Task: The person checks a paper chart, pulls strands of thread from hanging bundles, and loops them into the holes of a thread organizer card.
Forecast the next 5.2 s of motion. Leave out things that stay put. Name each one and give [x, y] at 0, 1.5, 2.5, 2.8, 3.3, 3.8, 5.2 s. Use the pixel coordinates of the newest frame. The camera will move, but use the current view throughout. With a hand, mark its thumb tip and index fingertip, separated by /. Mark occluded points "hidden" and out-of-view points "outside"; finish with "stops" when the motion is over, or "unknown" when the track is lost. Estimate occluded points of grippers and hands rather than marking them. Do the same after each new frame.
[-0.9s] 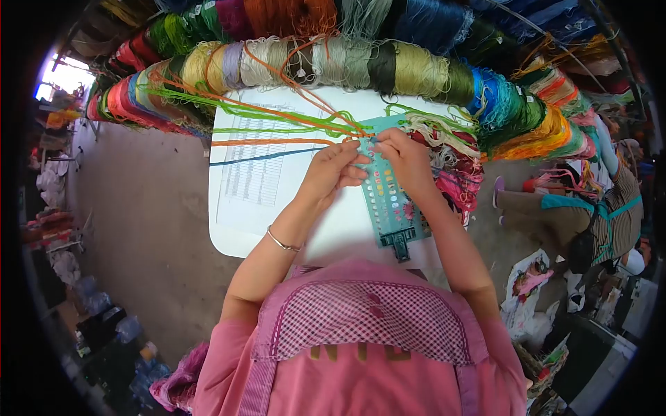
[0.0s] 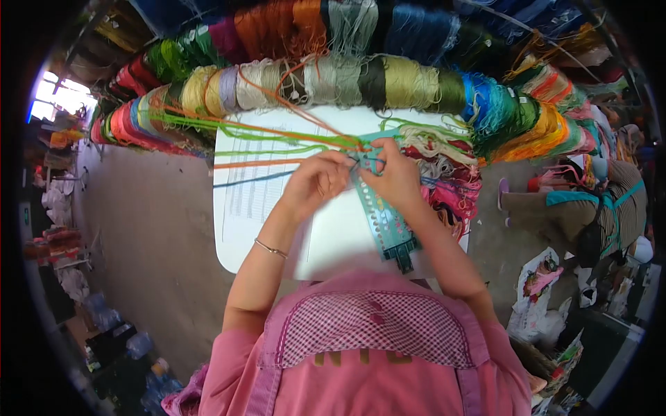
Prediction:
blue thread strand: [362, 160] [284, 158] stops
blue thread strand: hidden [438, 41] [438, 32] [447, 24] hidden hidden [380, 165]
left hand: [336, 162]/[351, 153] [218, 178]/[225, 175] [226, 186]/[233, 183] [228, 182]/[237, 179] [231, 168]/[240, 166] [358, 171]/[365, 162] [370, 167]/[361, 168]
right hand: [363, 175]/[377, 145] [438, 33]/[441, 36] [448, 31]/[444, 31] [448, 23]/[449, 28] [538, 280]/[537, 284] [418, 172]/[418, 160] [378, 172]/[399, 141]

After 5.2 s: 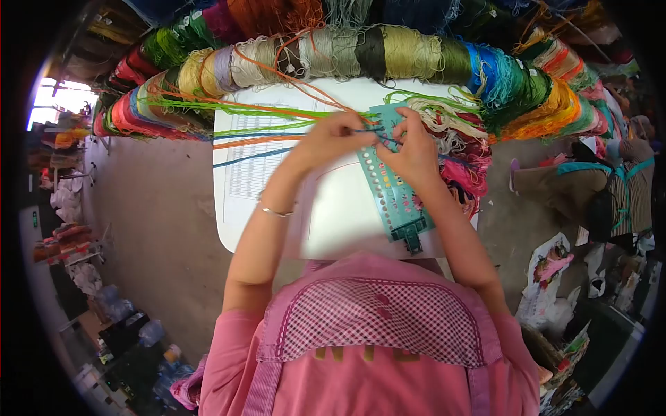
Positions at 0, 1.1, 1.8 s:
teal thread organizer card with threads: [395, 182] [406, 167] [571, 103]
blue thread strand: [265, 135] [265, 135] [278, 98]
blue thread strand: [381, 136] [262, 140] [268, 106]
left hand: [370, 138]/[361, 140] [244, 213]/[235, 191] [257, 219]/[239, 192]
right hand: [380, 144]/[401, 112] [404, 198]/[430, 168] [599, 159]/[592, 128]

